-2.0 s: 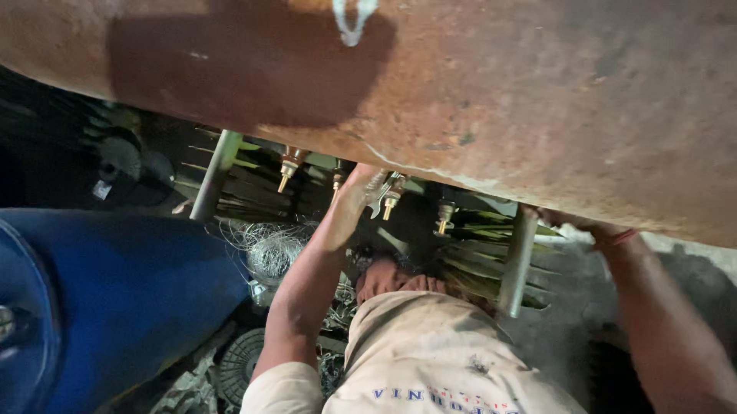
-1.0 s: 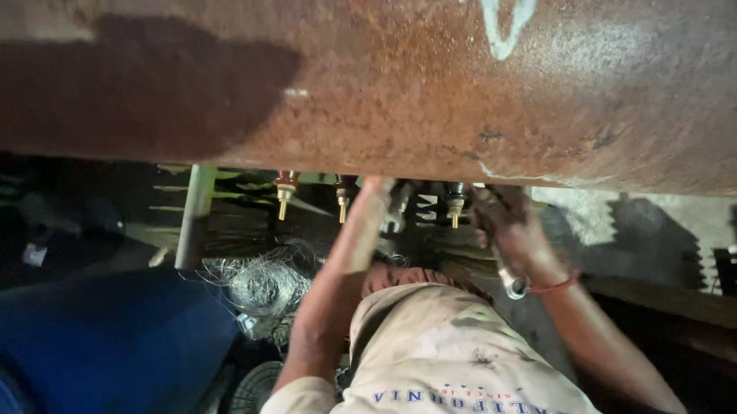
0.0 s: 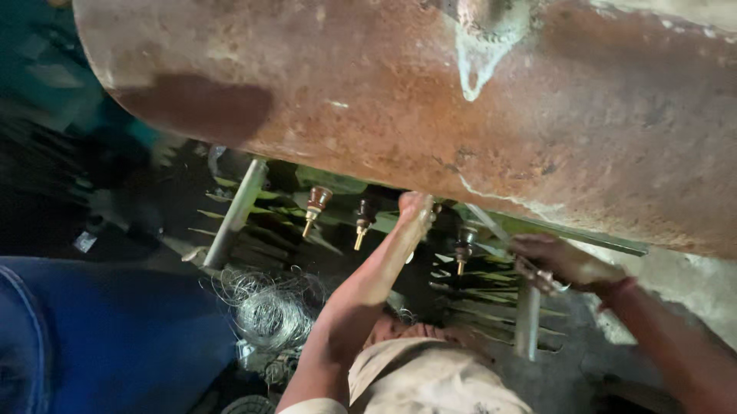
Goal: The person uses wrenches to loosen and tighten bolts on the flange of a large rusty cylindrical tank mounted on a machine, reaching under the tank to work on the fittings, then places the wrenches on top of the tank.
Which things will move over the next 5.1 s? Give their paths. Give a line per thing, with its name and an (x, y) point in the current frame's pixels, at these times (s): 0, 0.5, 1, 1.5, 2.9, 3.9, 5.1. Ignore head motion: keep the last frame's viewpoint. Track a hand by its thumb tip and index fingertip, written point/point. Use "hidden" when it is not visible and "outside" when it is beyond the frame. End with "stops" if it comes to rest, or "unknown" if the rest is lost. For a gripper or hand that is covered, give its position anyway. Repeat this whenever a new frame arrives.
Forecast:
silver open-end wrench: (419, 236) (419, 237) (417, 239) hidden hidden (407, 248) (441, 252)
long silver ring spanner: (507, 239) (515, 231) (446, 264) (489, 252) (486, 199) (424, 268) hidden
left hand: (434, 177)/(437, 195) (439, 183)/(440, 200) (440, 180)/(442, 189) (441, 174)/(446, 183) (435, 173)/(437, 163) (415, 202)/(422, 196) (458, 207)/(462, 205)
right hand: (505, 253)/(498, 261) (525, 248)/(507, 243) (444, 290)/(442, 274) (480, 252)/(478, 259) (501, 222)/(500, 225) (426, 265)/(416, 273) (561, 215)/(559, 200)

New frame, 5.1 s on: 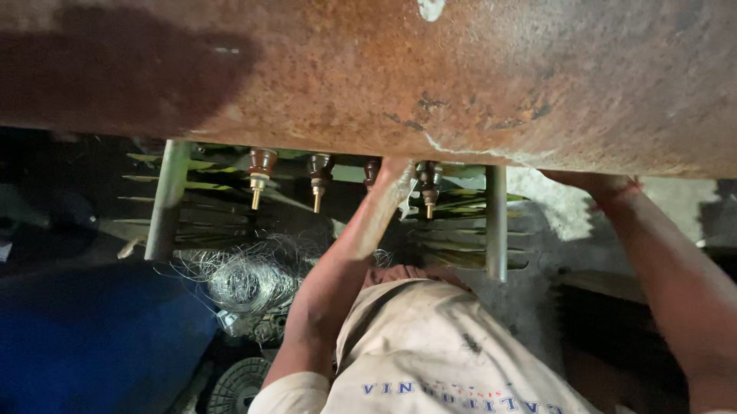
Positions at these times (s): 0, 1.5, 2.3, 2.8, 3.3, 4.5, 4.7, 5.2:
silver open-end wrench: (409, 191) (408, 197) (432, 204) (450, 193) (436, 200) (431, 194) (432, 200) (429, 192)
left hand: (421, 138)/(424, 135) (419, 144)/(423, 141) (436, 155)/(435, 153) (440, 162)/(441, 159) (433, 144)/(433, 145) (433, 152)/(435, 147) (430, 148)/(436, 147) (412, 140)/(426, 136)
right hand: (529, 132)/(526, 114) (543, 116)/(539, 86) (533, 137)/(526, 114) (429, 190)/(423, 171) (531, 132)/(524, 102) (529, 102)/(526, 86) (507, 134)/(505, 117) (483, 173)/(476, 151)

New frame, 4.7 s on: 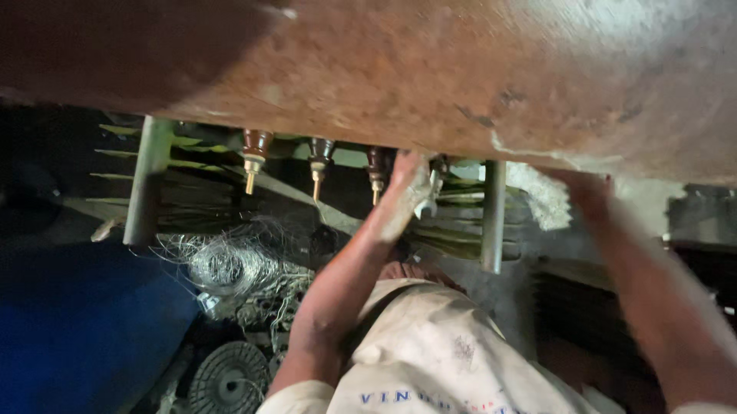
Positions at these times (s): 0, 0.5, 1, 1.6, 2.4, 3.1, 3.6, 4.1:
left hand: (433, 137)/(439, 135) (416, 127)/(429, 124) (433, 112)/(424, 104) (432, 110)/(422, 100) (443, 112)/(430, 97) (441, 104)/(432, 95) (440, 107)/(433, 98) (437, 106)/(425, 92)
right hand: (519, 128)/(518, 110) (488, 167)/(483, 144) (469, 166)/(466, 157) (491, 143)/(490, 143) (498, 147)/(505, 127) (506, 128)/(514, 97) (545, 101)/(543, 78) (598, 83)/(560, 67)

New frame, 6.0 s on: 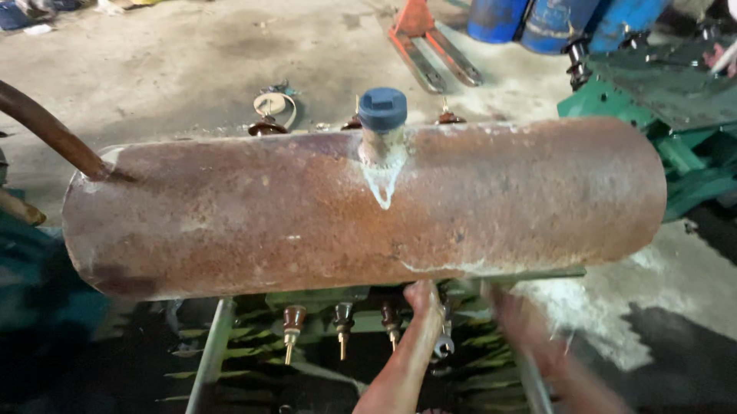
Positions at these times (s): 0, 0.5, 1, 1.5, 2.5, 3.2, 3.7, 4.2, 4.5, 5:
right hand: (482, 280)/(484, 265) (487, 277)/(487, 258) (488, 252)/(490, 227) (490, 238)/(491, 220) (489, 266)/(501, 245) (493, 255)/(493, 224) (494, 244)/(495, 226) (493, 284)/(509, 276) (487, 290)/(491, 278) (488, 283)/(488, 259)

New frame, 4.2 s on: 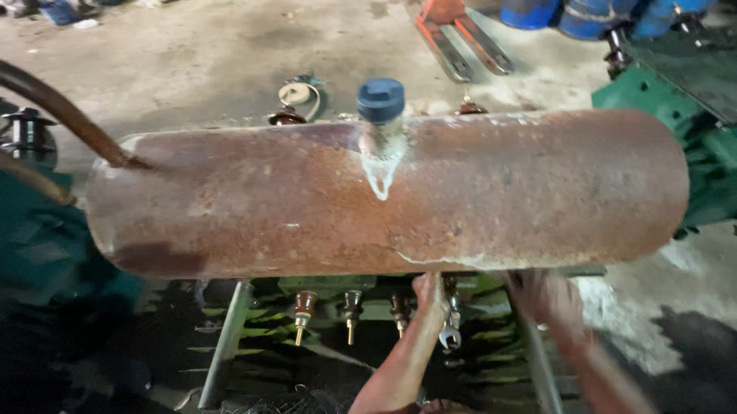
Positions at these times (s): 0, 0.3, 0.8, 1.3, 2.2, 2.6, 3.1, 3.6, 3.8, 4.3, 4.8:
silver open-end wrench: (449, 321) (450, 325) (451, 323) (448, 322) (446, 324) (442, 336) (449, 320) (444, 331) (445, 335) (453, 323) (443, 332)
long silver ring spanner: hidden (500, 287) hidden hidden hidden hidden (525, 281) (513, 297) (507, 304) (494, 323) hidden
right hand: (506, 278)/(523, 271) (499, 284)/(504, 272) (500, 277)/(502, 253) (500, 261)/(510, 243) (518, 295)/(532, 301) (538, 244)/(553, 244) (520, 302)/(541, 297) (542, 241)/(553, 235) (537, 249)/(551, 245) (503, 345)/(532, 348) (536, 249)/(547, 241)

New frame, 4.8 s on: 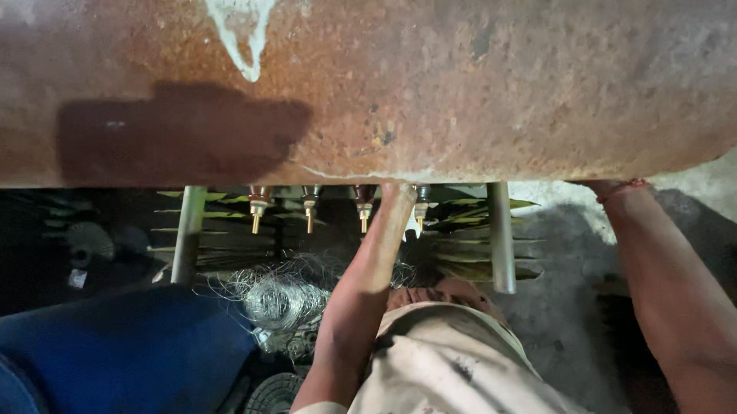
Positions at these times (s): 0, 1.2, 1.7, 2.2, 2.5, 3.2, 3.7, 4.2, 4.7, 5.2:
silver open-end wrench: (413, 214) (423, 224) (434, 217) (450, 223) (462, 225) (439, 228) (447, 235) (433, 220) (428, 233) hidden
long silver ring spanner: hidden hidden hidden hidden (463, 252) (440, 246) (425, 242) (413, 234) (401, 226) (389, 218)
left hand: (405, 132)/(412, 136) (424, 189)/(428, 187) (437, 164)/(441, 159) (432, 159)/(446, 147) (429, 166)/(434, 152) (445, 184)/(449, 175) (441, 181)/(447, 174) (443, 159)/(447, 151) (438, 158)/(442, 150) (460, 182)/(466, 175)
right hand: (531, 130)/(548, 119) (524, 170)/(525, 149) (542, 141)/(546, 117) (533, 159)/(532, 138) (489, 199)/(481, 182) (551, 139)/(550, 116) (477, 177)/(459, 172) (565, 118)/(570, 92) (582, 130)/(587, 109) (462, 189)/(453, 181)

